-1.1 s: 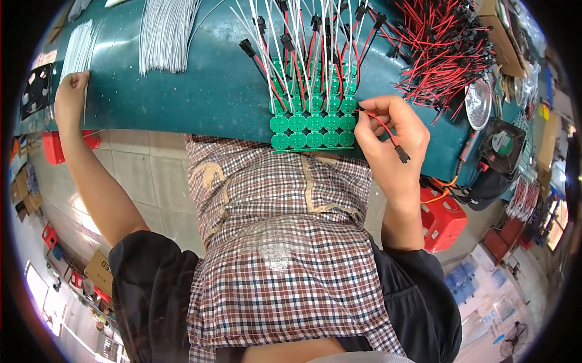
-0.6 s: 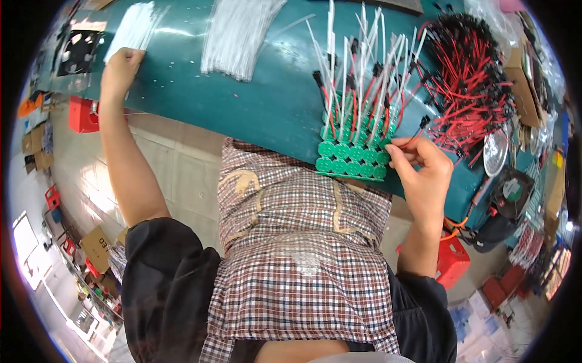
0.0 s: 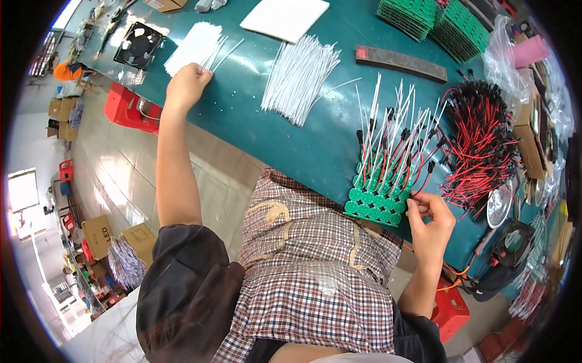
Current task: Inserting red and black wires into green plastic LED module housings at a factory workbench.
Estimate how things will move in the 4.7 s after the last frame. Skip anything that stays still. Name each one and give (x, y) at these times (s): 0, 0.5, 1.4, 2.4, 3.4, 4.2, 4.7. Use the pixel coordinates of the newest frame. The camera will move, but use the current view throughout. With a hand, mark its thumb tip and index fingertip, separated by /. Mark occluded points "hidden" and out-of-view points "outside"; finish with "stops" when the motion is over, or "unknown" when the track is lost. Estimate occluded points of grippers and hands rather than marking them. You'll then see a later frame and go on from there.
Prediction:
red and black wire with connector: (424, 183) (422, 177) (428, 169) stops
pair of short white wires: (213, 60) (275, 83) (307, 124) (366, 208) (364, 209) (373, 199) (406, 160)
left hand: (211, 72)/(202, 77) (275, 86)/(265, 85) (315, 147)/(311, 143) (386, 198)/(390, 195) (383, 196)/(389, 195) (391, 198)/(391, 195) (396, 194)/(388, 193)
right hand: (411, 202)/(416, 197) (410, 196)/(414, 195) (454, 189)/(458, 188) (475, 197)/(478, 184) (473, 201)/(476, 188) (470, 201)/(475, 188) (452, 203)/(453, 197)

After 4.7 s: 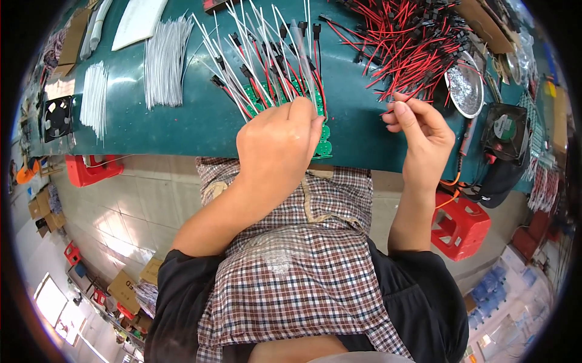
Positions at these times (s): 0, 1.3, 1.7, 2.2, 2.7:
red and black wire with connector: (406, 98) (405, 106) (355, 120) (329, 129) (328, 127)
pair of short white wires: hidden hidden hidden (103, 89) (157, 92)
left hand: (317, 123)/(304, 126) (289, 149)/(273, 146) (113, 106)/(105, 107) (103, 97)/(99, 102) (154, 76)/(149, 78)
right hand: (398, 105)/(397, 98) (382, 112)/(386, 107) (325, 120)/(326, 111) (298, 131)/(300, 128) (296, 129)/(299, 126)

